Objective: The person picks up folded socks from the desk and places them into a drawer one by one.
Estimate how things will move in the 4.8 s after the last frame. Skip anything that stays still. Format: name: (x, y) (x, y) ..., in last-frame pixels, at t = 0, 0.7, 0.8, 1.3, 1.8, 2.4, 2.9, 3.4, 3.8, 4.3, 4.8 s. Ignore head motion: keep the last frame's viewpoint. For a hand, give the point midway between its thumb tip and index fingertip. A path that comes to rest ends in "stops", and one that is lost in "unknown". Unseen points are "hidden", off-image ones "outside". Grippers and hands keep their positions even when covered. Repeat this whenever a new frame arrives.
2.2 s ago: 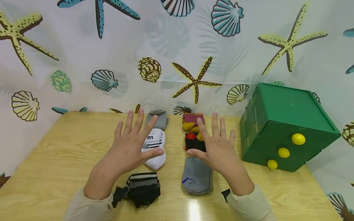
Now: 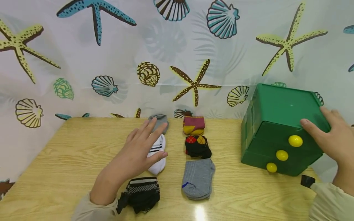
green plastic drawer cabinet: (284, 126) (278, 128) (274, 127) (273, 126) (276, 124) (276, 121) (276, 118) (275, 117) (274, 117) (273, 112) (273, 112)
green drawer with yellow knob: (294, 135) (281, 133) (275, 132) (271, 129) (271, 129) (270, 127) (269, 123) (268, 121) (267, 121) (265, 123) (266, 127)
left hand: (158, 136) (177, 138) (185, 139) (214, 130) (245, 130) (254, 130) (251, 125) (251, 123) (250, 124) (249, 126) (246, 130)
right hand: (293, 112) (286, 114) (283, 114) (278, 113) (281, 109) (279, 109) (278, 107) stops

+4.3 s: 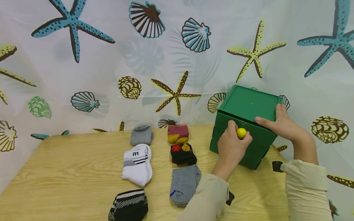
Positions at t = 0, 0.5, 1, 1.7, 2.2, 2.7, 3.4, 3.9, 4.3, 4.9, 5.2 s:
green drawer with yellow knob: (243, 126) (243, 130) (244, 131) (243, 135) (243, 139) (243, 142) stops
left hand: (228, 130) (226, 135) (225, 138) (224, 145) (222, 151) (220, 157) (204, 156) (141, 128) (127, 124) (132, 136) (132, 136)

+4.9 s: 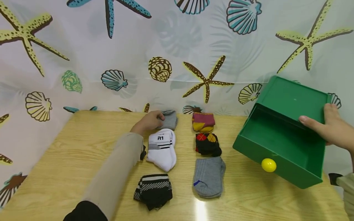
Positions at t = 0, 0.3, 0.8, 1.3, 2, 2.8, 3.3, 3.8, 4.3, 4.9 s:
small plain gray folded socks: (168, 120) (169, 120) (169, 118) (175, 113) (196, 108) (206, 109) (217, 111) (245, 116) (286, 133) (304, 152)
left hand: (155, 121) (155, 121) (156, 117) (164, 109) (182, 104) (192, 104) (201, 106) (224, 110) (257, 122) (272, 138)

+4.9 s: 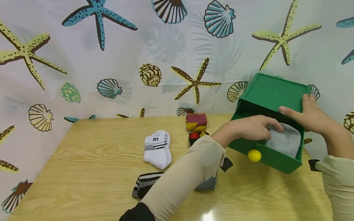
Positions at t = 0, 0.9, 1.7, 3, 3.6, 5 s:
left hand: (256, 131) (252, 133) (254, 135) (242, 117) (180, 96) (186, 121)

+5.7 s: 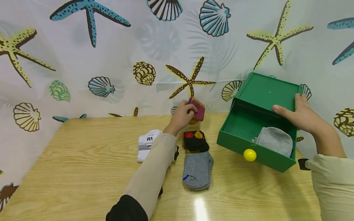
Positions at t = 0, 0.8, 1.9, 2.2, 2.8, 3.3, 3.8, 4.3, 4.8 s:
maroon and yellow folded socks: (196, 110) (210, 94) (251, 123) (243, 125) (243, 126) (253, 135) (253, 133) (236, 118) (236, 118)
left hand: (185, 112) (200, 100) (231, 119) (223, 122) (222, 114) (241, 123) (237, 127) (237, 135) (233, 152)

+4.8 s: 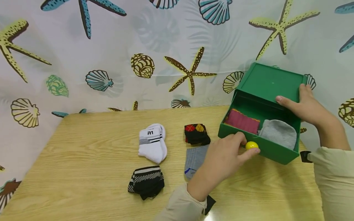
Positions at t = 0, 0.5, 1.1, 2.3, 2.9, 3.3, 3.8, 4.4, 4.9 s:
green drawer with yellow knob: (261, 129) (258, 126) (261, 123) (261, 120) (262, 117) stops
left hand: (234, 145) (235, 139) (237, 133) (238, 129) (240, 125) (241, 122) stops

